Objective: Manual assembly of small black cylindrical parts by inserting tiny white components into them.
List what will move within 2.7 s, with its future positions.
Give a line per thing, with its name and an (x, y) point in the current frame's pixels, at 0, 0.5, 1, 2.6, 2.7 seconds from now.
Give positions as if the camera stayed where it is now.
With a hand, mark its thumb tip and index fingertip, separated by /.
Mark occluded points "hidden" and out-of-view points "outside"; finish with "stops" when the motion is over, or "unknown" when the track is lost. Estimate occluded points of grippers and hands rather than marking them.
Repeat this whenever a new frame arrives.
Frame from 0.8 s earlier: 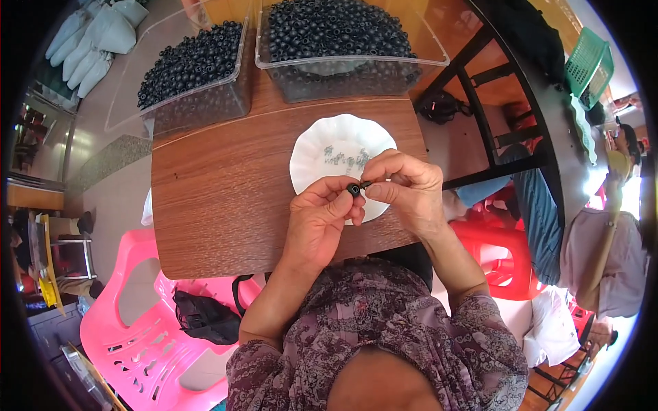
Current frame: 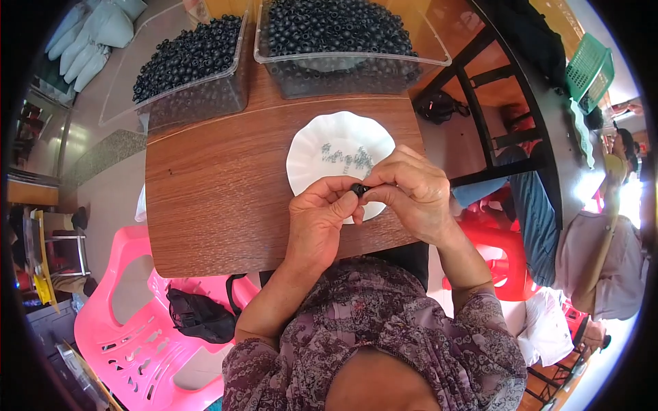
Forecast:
black cylindrical part: (357, 189) (357, 189) (361, 185) (167, 50) (164, 47)
left hand: (352, 191)/(358, 181) (349, 192)/(358, 183) (350, 186)/(359, 183) (174, 62)/(166, 51) (169, 57)/(160, 45)
right hand: (368, 195)/(373, 182) (369, 193)/(370, 179) (369, 193)/(372, 172) (368, 177)/(358, 167) (364, 178)/(353, 169)

